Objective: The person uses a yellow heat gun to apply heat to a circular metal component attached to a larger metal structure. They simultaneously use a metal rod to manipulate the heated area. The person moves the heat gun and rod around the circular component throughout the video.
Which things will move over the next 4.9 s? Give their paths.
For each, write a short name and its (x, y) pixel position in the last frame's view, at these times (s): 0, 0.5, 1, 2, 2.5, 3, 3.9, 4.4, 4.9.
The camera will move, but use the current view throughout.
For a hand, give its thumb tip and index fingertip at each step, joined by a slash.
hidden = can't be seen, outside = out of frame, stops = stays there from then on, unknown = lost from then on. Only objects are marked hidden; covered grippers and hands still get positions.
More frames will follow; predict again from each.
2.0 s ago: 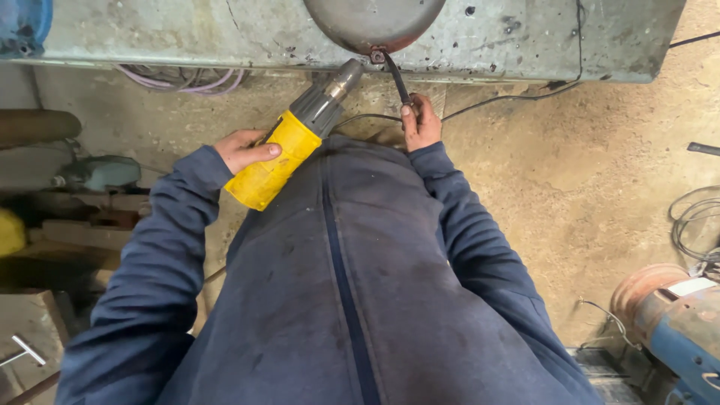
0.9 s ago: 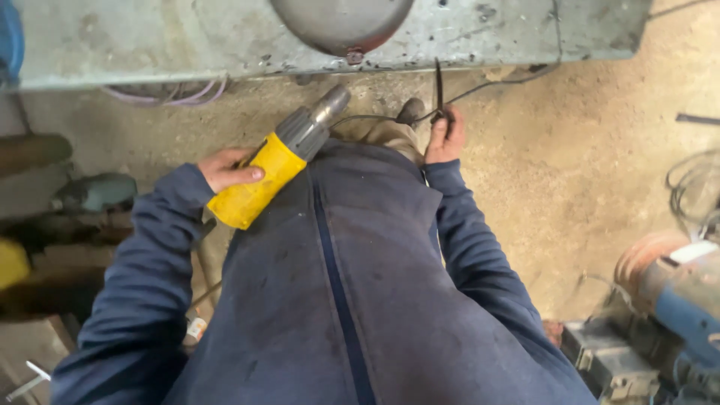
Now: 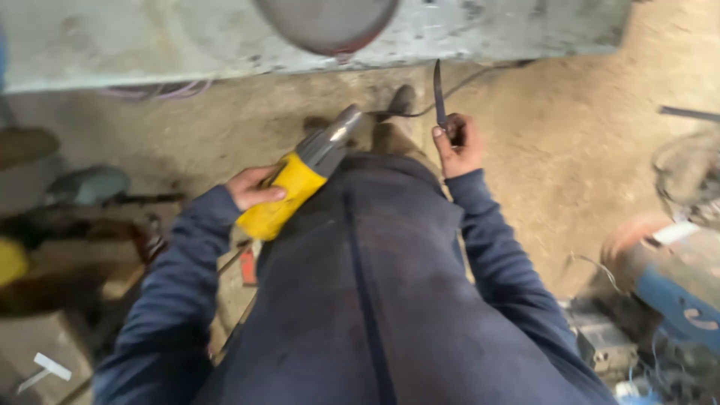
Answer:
yellow heat gun: (298, 177) (294, 159) (286, 156) (284, 152) (284, 152) (296, 141) (298, 123) (300, 125) (302, 136)
thin metal knife: (439, 99) (389, 85) (318, 51) (330, 43) (335, 33) hidden hidden hidden hidden
left hand: (285, 195)/(297, 177) (282, 183)/(287, 169) (276, 179)/(283, 164) (274, 177)/(280, 165) (275, 174)/(282, 162) (295, 163)/(289, 154) (298, 144)/(290, 141) (299, 145)/(290, 141) (302, 156)/(292, 150)
right hand: (436, 130)/(446, 125) (391, 98)/(387, 76) (342, 70)/(332, 48) (353, 62)/(364, 48) (353, 50)/(371, 45) (337, 45)/(349, 37) outside unknown

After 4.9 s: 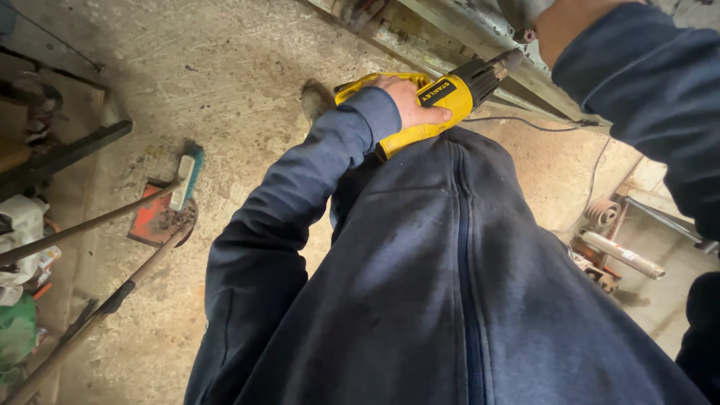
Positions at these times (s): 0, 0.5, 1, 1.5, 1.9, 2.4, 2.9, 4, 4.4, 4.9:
yellow heat gun: (447, 98) (449, 97) (451, 96) (452, 91) (449, 95) (448, 90) (422, 107) (408, 134) (421, 133) (426, 130)
thin metal knife: hidden (558, 48) (567, 36) (569, 31) (562, 32) (576, 29) (533, 105) (490, 120) (487, 116) (499, 122)
left hand: (448, 117)/(406, 102) (451, 117)/(411, 100) (453, 114)/(416, 98) (454, 112)/(415, 95) (452, 112)/(414, 97) (449, 110)/(410, 96) (419, 129)/(388, 110) (403, 149)/(388, 130) (415, 150)/(399, 131) (420, 144)/(405, 127)
right hand: (554, 31)/(565, 33) (563, 80)/(582, 76) (580, 62)/(588, 44) (585, 63)/(598, 65) (579, 56)/(593, 58) (586, 53)/(596, 58) (539, 109)/(541, 117) (486, 131)/(485, 131) (481, 133)/(476, 126) (493, 137)/(488, 135)

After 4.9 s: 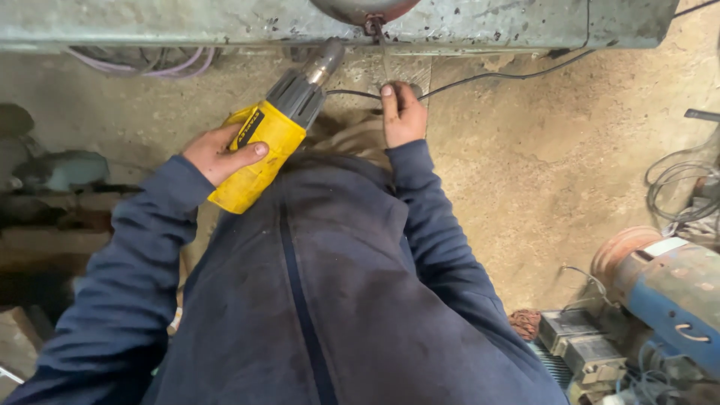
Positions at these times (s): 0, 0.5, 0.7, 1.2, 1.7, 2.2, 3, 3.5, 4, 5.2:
thin metal knife: (386, 68) (382, 72) (380, 74) (400, 79) (382, 72) (371, 93) (349, 108) (346, 109) (345, 111) (359, 78)
right hand: (386, 88)/(387, 87) (377, 97)/(374, 96) (376, 99)/(372, 101) (397, 103)/(401, 93) (392, 109)/(385, 96) (374, 121)/(367, 118) (354, 136)/(351, 131) (353, 138)/(352, 130) (351, 139)/(351, 130) (365, 103)/(371, 92)

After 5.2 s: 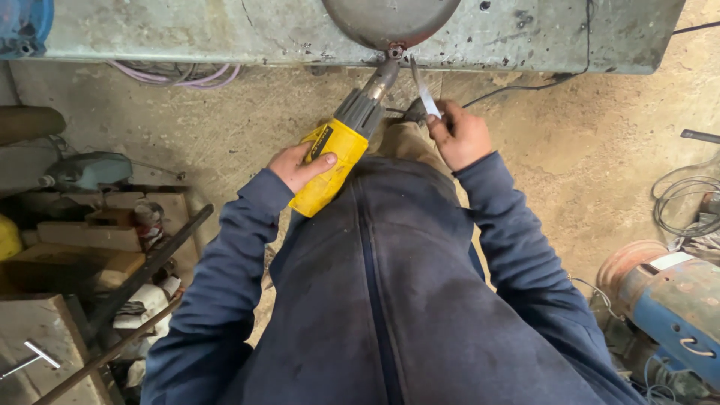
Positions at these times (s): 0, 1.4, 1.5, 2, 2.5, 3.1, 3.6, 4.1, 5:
yellow heat gun: (341, 145) (323, 141) (323, 142) (324, 142) (323, 141) (324, 140) (325, 139) (325, 141) (330, 153)
thin metal knife: (425, 96) (412, 73) (415, 72) (406, 77) (412, 70) (431, 66) (424, 68) (428, 73) (458, 69)
left hand: (331, 158)/(332, 154) (309, 155)/(319, 151) (309, 155)/(319, 152) (308, 156)/(320, 151) (308, 156)/(320, 152) (309, 155)/(320, 150) (309, 154)/(319, 152) (310, 155)/(319, 153) (314, 166)/(320, 161)
right hand: (431, 119)/(434, 109) (423, 101)/(420, 72) (425, 99)/(422, 70) (424, 103)/(421, 75) (421, 103)/(417, 76) (435, 94)/(441, 75) (432, 96)/(436, 76) (428, 99)/(435, 80) (463, 83)/(479, 78)

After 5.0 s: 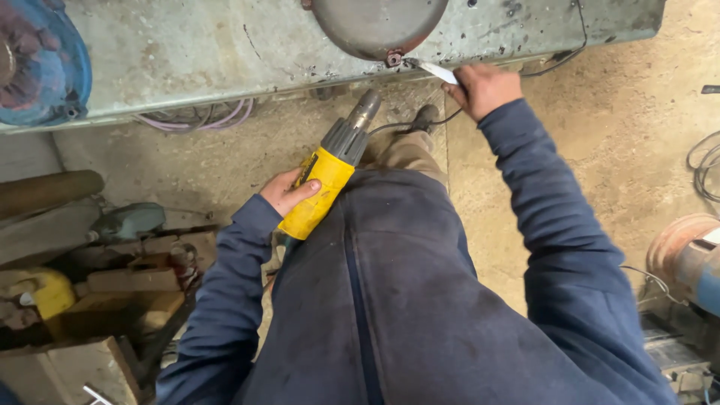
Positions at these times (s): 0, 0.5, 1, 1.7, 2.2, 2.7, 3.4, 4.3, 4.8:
yellow heat gun: (330, 170) (324, 173) (329, 169) (331, 171) (333, 173) (337, 176) (341, 170) (350, 170) (347, 166)
thin metal knife: (440, 73) (446, 54) (427, 54) (399, 24) (407, 67) (403, 71) (458, 84) (471, 81) (454, 115)
left hand: (316, 184)/(323, 178) (315, 197)/(322, 174) (320, 194)/(325, 172) (325, 193)/(330, 173) (330, 198)/(336, 180) (332, 198)/(335, 179) (334, 191)/(337, 173) (339, 188)/(340, 170) (337, 185)/(338, 165)
right hand: (447, 85)/(462, 78) (451, 63)/(463, 49) (440, 62)/(455, 54) (422, 29)/(431, 24) (425, 69)/(433, 64) (419, 81)/(428, 82) (463, 98)/(463, 104) (479, 90)/(465, 116) (472, 107)/(461, 113)

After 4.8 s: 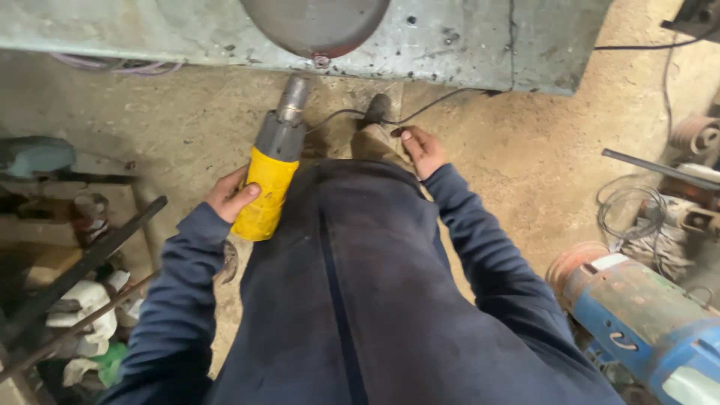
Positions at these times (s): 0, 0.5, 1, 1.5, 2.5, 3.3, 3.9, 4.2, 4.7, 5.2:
yellow heat gun: (273, 169) (274, 172) (274, 173) (267, 171) (265, 171) (262, 171) (261, 166) (267, 160) (284, 145) (288, 145)
thin metal knife: (390, 136) (347, 72) (334, 79) (339, 74) (347, 77) (330, 72) (335, 71) (335, 50) (314, 40) (327, 28)
left hand: (257, 188)/(265, 165) (261, 190)/(270, 176) (261, 189)/(268, 176) (254, 187)/(264, 174) (253, 189)/(259, 178) (250, 189)/(257, 177) (248, 182)/(258, 172) (256, 178)/(268, 165) (273, 161)/(289, 158) (278, 164)/(284, 158)
right hand: (407, 133)/(397, 136) (363, 89)/(369, 77) (349, 97)/(357, 89) (354, 93)/(363, 86) (362, 88)/(373, 81) (343, 89)/(354, 85) (350, 78)/(354, 61) (361, 63)/(348, 37) (332, 53)/(349, 45) (347, 35)/(368, 25)

